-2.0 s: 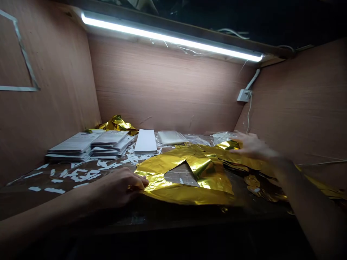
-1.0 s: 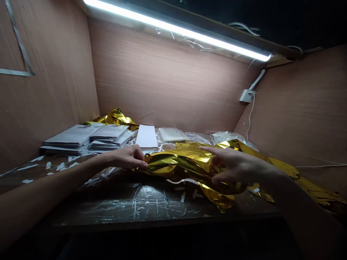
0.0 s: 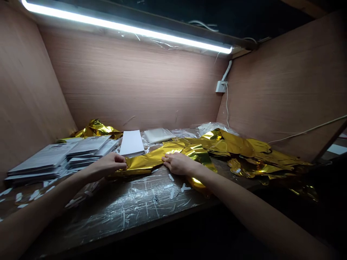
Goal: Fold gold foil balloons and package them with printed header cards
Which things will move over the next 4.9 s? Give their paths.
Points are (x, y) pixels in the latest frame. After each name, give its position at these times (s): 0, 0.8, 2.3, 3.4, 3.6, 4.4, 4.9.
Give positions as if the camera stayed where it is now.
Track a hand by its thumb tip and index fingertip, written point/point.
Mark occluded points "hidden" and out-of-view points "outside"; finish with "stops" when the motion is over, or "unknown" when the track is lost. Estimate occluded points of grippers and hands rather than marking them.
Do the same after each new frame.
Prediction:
gold foil balloon: (152, 160) (160, 158) (160, 156) (158, 156) (158, 158) (159, 151) (155, 150)
left hand: (127, 165)/(123, 167) (146, 184)/(153, 171) (153, 175)/(157, 162) (151, 187)/(154, 165) stops
right hand: (164, 163)/(163, 162) (167, 164)/(166, 165) (165, 163)/(166, 164) (170, 151)/(172, 150) (171, 154)/(175, 152) (164, 141)/(169, 138) (162, 145)/(162, 143)

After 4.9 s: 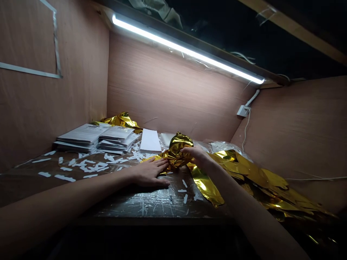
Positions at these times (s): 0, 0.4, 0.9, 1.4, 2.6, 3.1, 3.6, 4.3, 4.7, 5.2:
gold foil balloon: (176, 153) (174, 159) (170, 158) (172, 160) (166, 162) (173, 163) (176, 161) (177, 161) (184, 156) (189, 154)
left hand: (169, 185)/(172, 165) (170, 185)/(172, 167) (163, 158)/(158, 147) unknown
right hand: (183, 151)/(182, 149) (181, 151)/(181, 152) (178, 155)/(180, 157) (183, 157)/(183, 157) (180, 155)/(175, 154) (179, 159)/(183, 158) (183, 160)/(183, 157) (183, 157)/(184, 156) (190, 153)/(193, 151) (193, 154)/(193, 153)

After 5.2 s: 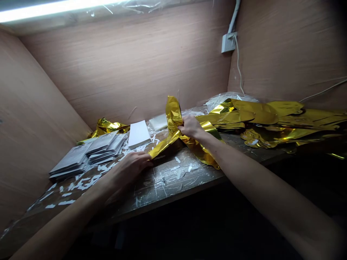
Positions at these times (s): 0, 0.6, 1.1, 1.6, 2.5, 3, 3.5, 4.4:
gold foil balloon: (171, 130) (162, 147) (160, 147) (161, 150) (162, 149) (157, 152) (161, 149) (160, 149)
left hand: (153, 162)/(151, 165) (157, 167)/(153, 172) (156, 166)/(153, 172) (156, 167)/(150, 175) (158, 165)/(156, 170) (150, 166)/(159, 162) (156, 163)/(161, 160) (164, 145)/(159, 150)
right hand: (178, 127)/(179, 126) (176, 133)/(166, 132) (175, 134)/(173, 137) (171, 141)/(167, 142) (171, 143)/(173, 145) (165, 158)/(159, 148) (168, 157)/(162, 150) (164, 155)/(175, 156)

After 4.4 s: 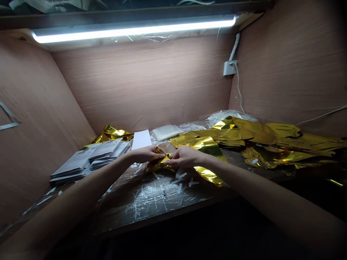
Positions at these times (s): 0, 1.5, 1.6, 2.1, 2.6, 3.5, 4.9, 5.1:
gold foil balloon: (163, 160) (166, 164) (166, 164) (169, 168) (159, 168) (167, 175) (163, 173) (164, 165)
left hand: (167, 157)/(162, 162) (164, 170)/(168, 167) (164, 173)/(170, 169) (164, 174)/(170, 166) (161, 172)/(160, 169) unknown
right hand: (167, 168)/(177, 169) (169, 174)/(172, 173) (169, 174)/(172, 173) (165, 164)/(168, 159) (161, 166)/(161, 164) (178, 184)/(177, 188) (163, 170)/(165, 169) (164, 159)/(165, 161)

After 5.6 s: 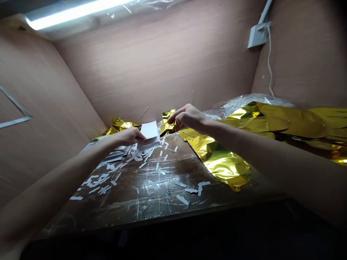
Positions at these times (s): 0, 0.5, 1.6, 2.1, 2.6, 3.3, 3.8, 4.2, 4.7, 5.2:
gold foil balloon: (169, 122) (173, 133) (177, 145) (177, 147) (175, 142) (166, 164) (165, 168) (166, 164) stops
white printed header card: (150, 131) (148, 131) (146, 130) (148, 132) (157, 140) (173, 152) stops
left hand: (143, 142)/(146, 141) (140, 139)/(143, 138) (142, 141)/(137, 139) (141, 139)/(138, 135) unknown
right hand: (176, 123)/(167, 122) (184, 139)/(171, 133) (185, 147)/(175, 148) (186, 149)/(175, 150) (182, 149)/(173, 145) (174, 169)/(171, 175) (175, 173)/(173, 174) (170, 166)/(171, 168) (169, 164)/(171, 165) (170, 164)/(168, 164)

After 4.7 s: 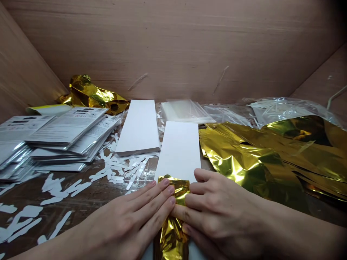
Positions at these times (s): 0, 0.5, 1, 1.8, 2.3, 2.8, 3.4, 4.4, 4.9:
gold foil balloon: (172, 218) (173, 218) (173, 220) (173, 222) (173, 255) hidden hidden hidden hidden
white printed header card: (179, 170) (179, 170) (179, 170) (180, 168) (180, 201) (173, 208) (169, 196) (167, 152) (175, 164)
left hand: (153, 241)/(187, 209) (159, 257)/(182, 206) outside/(183, 209) (170, 258)/(187, 213) outside/(181, 246) outside/(172, 240) (170, 226)/(160, 203) (115, 180)/(126, 162) (134, 194)/(126, 197)
right hand: (183, 230)/(184, 223) (184, 230)/(176, 216) (185, 202)/(179, 196) (193, 167)/(188, 142) (204, 178)/(197, 189) (190, 227)/(178, 177) (183, 218)/(168, 162) (202, 215)/(214, 201) (207, 201)/(211, 191)

